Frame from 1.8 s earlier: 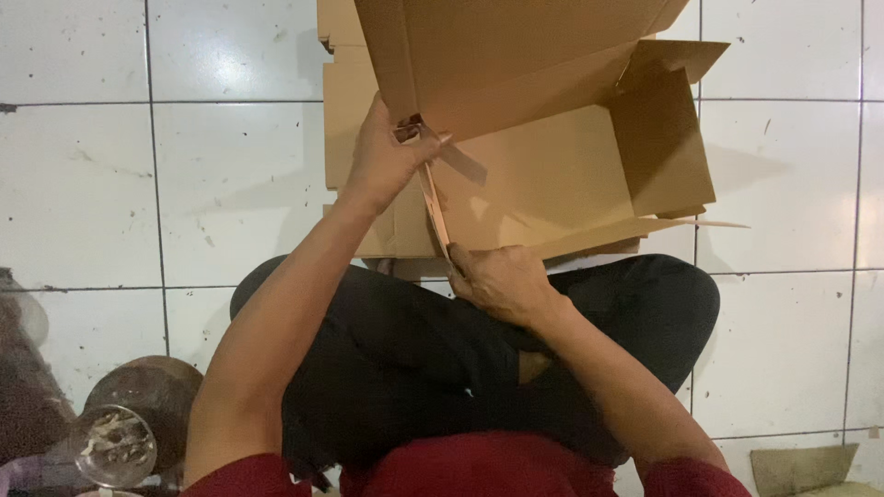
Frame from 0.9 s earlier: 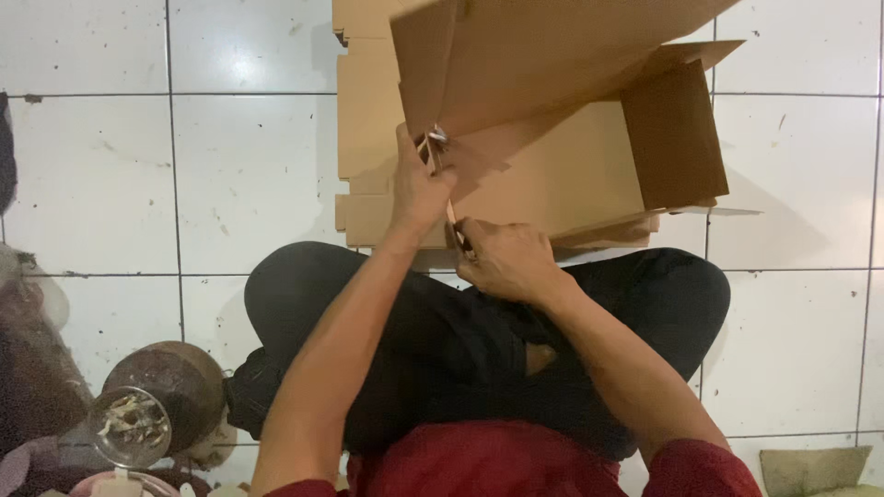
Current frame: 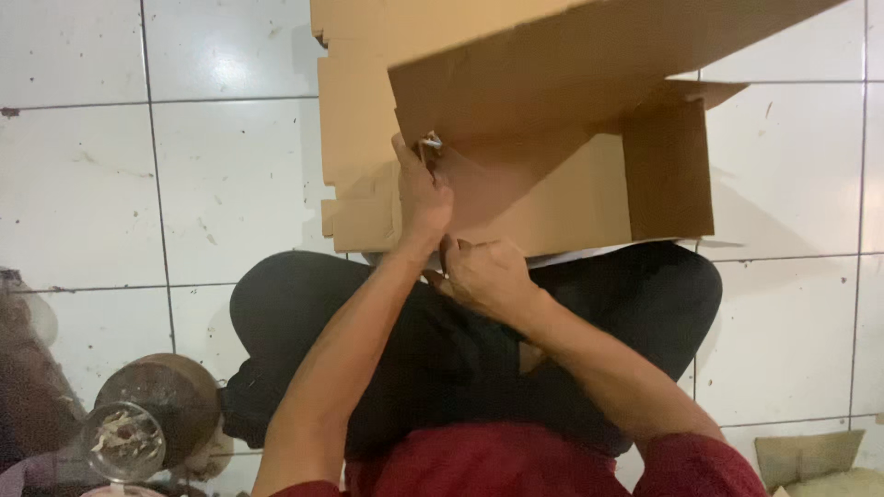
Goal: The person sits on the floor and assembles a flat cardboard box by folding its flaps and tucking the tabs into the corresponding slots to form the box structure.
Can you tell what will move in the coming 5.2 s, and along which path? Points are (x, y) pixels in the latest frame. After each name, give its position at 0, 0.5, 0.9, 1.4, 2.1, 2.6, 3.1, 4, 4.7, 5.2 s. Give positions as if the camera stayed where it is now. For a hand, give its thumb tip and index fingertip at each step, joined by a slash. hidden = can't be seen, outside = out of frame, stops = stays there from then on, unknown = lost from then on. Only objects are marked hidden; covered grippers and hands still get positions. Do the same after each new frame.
left hand: (424, 163)/(415, 129) (430, 173)/(426, 134) (431, 171)/(427, 134) (420, 153)/(413, 139) (427, 148)/(421, 141) (419, 147)/(423, 155) (428, 154)/(419, 147) (421, 147)/(412, 149) (420, 147)/(415, 148) (424, 148)/(428, 141)
right hand: (437, 262)/(458, 262) (466, 232)/(461, 216) (468, 179)/(460, 170) (462, 179)/(484, 187) (465, 172)/(482, 186) (466, 164)/(486, 185) (460, 164)/(478, 178) (454, 172)/(481, 191) (456, 181)/(480, 187) (457, 168)/(468, 174)

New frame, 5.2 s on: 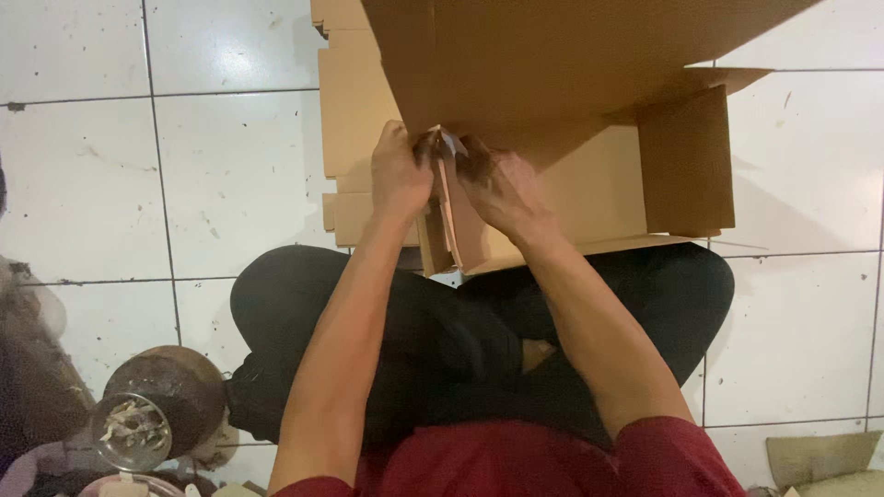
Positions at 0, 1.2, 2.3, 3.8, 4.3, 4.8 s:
left hand: (425, 141)/(429, 134) (429, 138)/(429, 133) (417, 150)/(417, 138) (474, 223)/(448, 169) (465, 235)/(443, 187) (463, 239)/(440, 179)
right hand: (458, 161)/(469, 168) (456, 158)/(449, 135) (462, 180)/(445, 154) (440, 176)/(428, 144) (445, 161)/(433, 144) (463, 177)/(460, 177)

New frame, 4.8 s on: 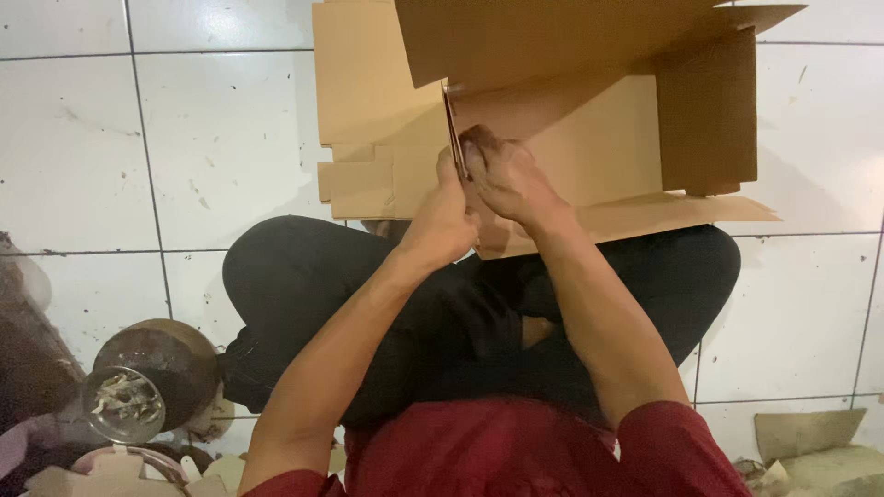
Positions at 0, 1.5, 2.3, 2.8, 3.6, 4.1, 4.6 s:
brown cardboard box with open lid: (591, 99) (608, 94) (628, 80) (626, 82) (628, 80) stops
left hand: (469, 212)/(445, 148) (480, 176)/(465, 168) (477, 204)/(481, 175) (474, 201)/(475, 187) (474, 199)/(471, 197) (488, 237)/(475, 196) (488, 237)/(480, 195)
right hand: (469, 147)/(465, 147) (502, 246)/(492, 202) (511, 218)/(507, 194) (518, 213)/(509, 202) (518, 204)/(519, 211) (513, 210)/(514, 204) (512, 209)/(514, 205)

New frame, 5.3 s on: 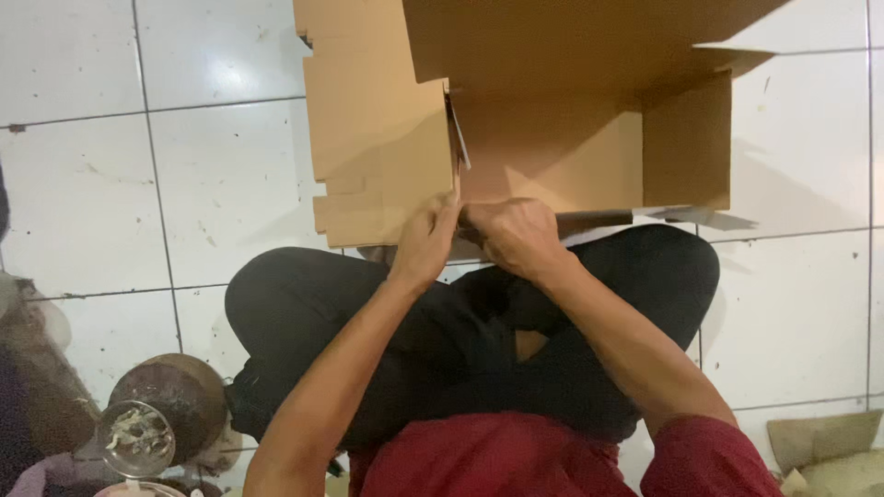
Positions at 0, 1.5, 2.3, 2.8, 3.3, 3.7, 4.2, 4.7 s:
brown cardboard box with open lid: (583, 105) (584, 107) (577, 113) (582, 111) (583, 112) (568, 116) (544, 108) (486, 102)
left hand: (459, 201)/(453, 196) (445, 149)/(442, 121) (443, 158)/(438, 131) (450, 156)/(445, 129) (447, 174)/(439, 127) (439, 162)/(433, 121) (451, 173)/(437, 123) (376, 149)/(376, 105)
right hand: (485, 226)/(491, 233) (463, 124)/(479, 140) (485, 159)/(493, 173) (463, 238)/(469, 231) (470, 230)/(479, 239) (687, 145)/(697, 148) (633, 197)/(623, 176) (670, 153)/(703, 135)

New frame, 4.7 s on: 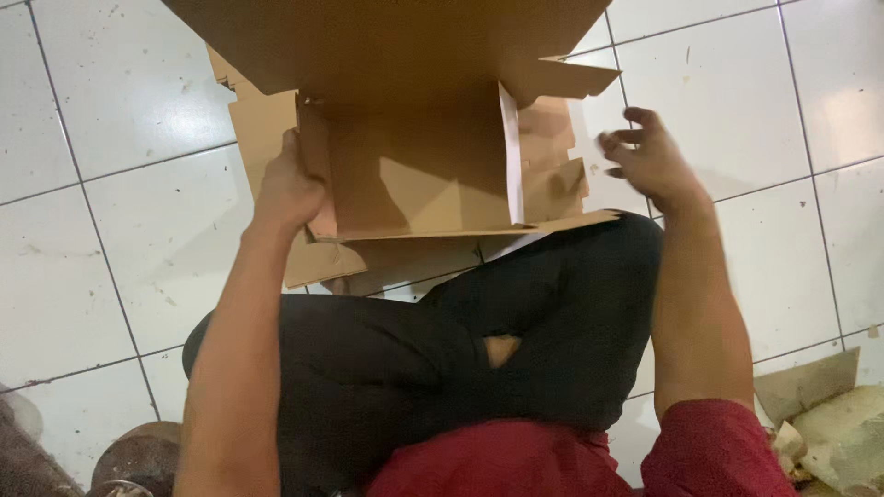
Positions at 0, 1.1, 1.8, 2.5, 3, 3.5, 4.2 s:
brown cardboard box with open lid: (414, 116) (411, 110) (416, 111) (407, 111) (404, 113) (384, 115) (383, 115)
left hand: (312, 182)/(305, 137) (291, 149)/(291, 104) (294, 140)/(293, 111) (280, 147)/(288, 127) (388, 208)/(373, 169) (458, 266)/(439, 255) (486, 305)/(485, 261)
right hand: (600, 138)/(629, 115) (516, 164)/(514, 140) (511, 167)/(515, 151) (497, 172)/(503, 158) (500, 171)/(512, 142) (473, 171)/(486, 147) (480, 174)/(488, 146)

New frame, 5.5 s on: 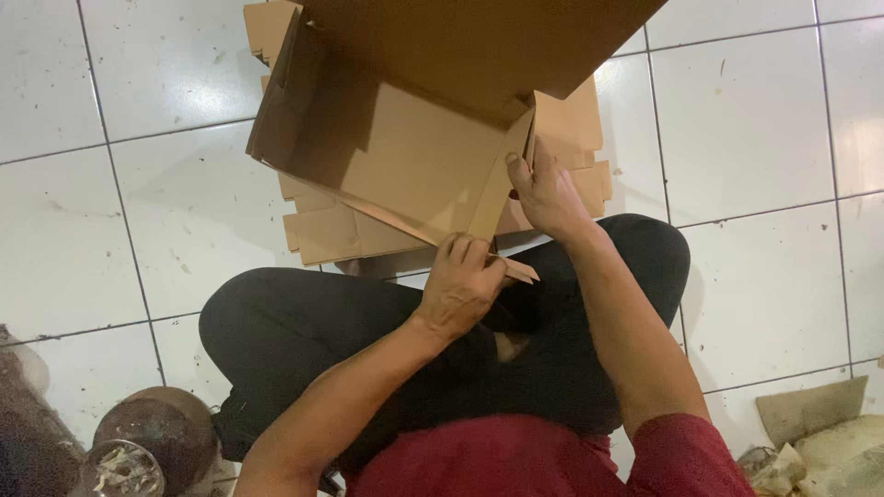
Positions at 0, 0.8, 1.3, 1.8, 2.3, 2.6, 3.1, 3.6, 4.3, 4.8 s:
brown cardboard box with open lid: (414, 105) (413, 106) (413, 106) (414, 105) (416, 106) (416, 103) (396, 109) stops
left hand: (513, 260)/(489, 270) (503, 246)/(495, 209) (468, 237)/(472, 197) (499, 236)/(504, 205) (533, 293)/(517, 238) (514, 272)/(510, 265) (514, 234)/(508, 238) (498, 203)/(496, 193) (481, 217)/(487, 166) (477, 203)/(487, 170)
right hand: (505, 157)/(509, 156) (542, 153)/(544, 126) (562, 140)/(563, 131) (568, 128)/(561, 139) (557, 177)/(601, 132) (564, 176)/(585, 144) (536, 159)/(556, 146) (522, 159)/(503, 157) (539, 183)/(560, 162) (538, 147)/(552, 111)

